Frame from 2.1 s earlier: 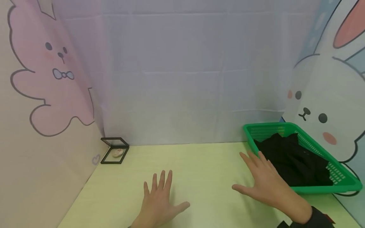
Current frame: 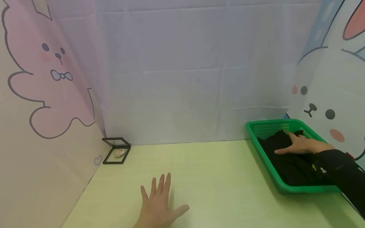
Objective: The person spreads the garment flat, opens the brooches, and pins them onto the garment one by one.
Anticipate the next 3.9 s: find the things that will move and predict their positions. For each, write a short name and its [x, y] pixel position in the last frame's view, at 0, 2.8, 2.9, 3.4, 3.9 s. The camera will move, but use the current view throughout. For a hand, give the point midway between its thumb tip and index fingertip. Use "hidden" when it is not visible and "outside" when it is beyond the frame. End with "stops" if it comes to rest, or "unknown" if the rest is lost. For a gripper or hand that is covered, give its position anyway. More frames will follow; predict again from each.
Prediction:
left hand: [178, 188] [186, 190] [186, 190] [187, 192] [188, 194]

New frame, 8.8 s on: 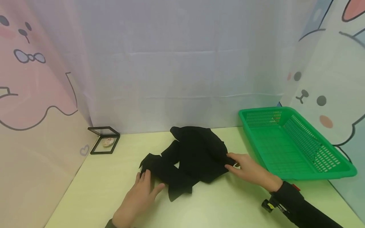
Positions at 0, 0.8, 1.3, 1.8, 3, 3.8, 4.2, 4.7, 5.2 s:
left hand: [156, 177] [143, 181] [169, 190] [181, 199] [178, 197] [156, 194] [148, 195] [157, 192] [175, 192]
right hand: [226, 161] [229, 172] [217, 181] [196, 196] [203, 175] [223, 180] [228, 184] [222, 180] [204, 178]

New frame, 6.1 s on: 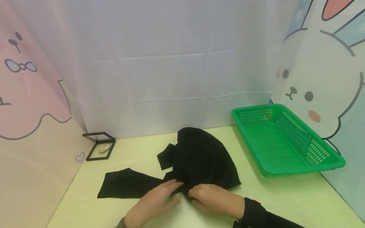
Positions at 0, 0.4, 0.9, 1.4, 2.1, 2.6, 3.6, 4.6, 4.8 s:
black garment: [198, 163] [197, 166] [200, 167] [201, 167] [201, 160] [202, 156] [200, 173] stops
left hand: [180, 191] [177, 190] [177, 186] [185, 183] [196, 192] [207, 204] [186, 211] [162, 199] [170, 197]
right hand: [193, 202] [192, 209] [197, 209] [198, 207] [195, 182] [193, 176] [210, 170] [214, 167] [213, 168]

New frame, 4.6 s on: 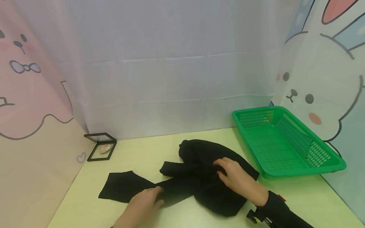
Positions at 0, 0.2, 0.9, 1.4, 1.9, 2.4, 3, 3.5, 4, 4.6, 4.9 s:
black garment: [201, 175] [201, 175] [199, 175] [192, 178] [188, 178] [183, 179] [185, 184] [181, 183] [183, 166] [180, 173] [176, 178]
left hand: [163, 200] [170, 198] [167, 197] [149, 194] [135, 189] [122, 184] [145, 193] [155, 198] [165, 183] [180, 204] [181, 208]
right hand: [214, 168] [214, 169] [213, 169] [214, 168] [215, 167] [216, 169] [210, 169] [190, 163] [179, 187] [183, 197] [185, 177]

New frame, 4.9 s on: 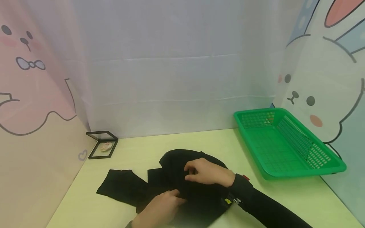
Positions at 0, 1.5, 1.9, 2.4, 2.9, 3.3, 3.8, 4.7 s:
black garment: [177, 177] [178, 171] [175, 168] [169, 175] [177, 178] [180, 179] [180, 178] [177, 181]
left hand: [182, 207] [187, 197] [182, 192] [185, 198] [165, 182] [164, 183] [163, 177] [155, 181]
right hand: [185, 176] [191, 149] [187, 156] [184, 184] [189, 194] [197, 188] [199, 189] [203, 177]

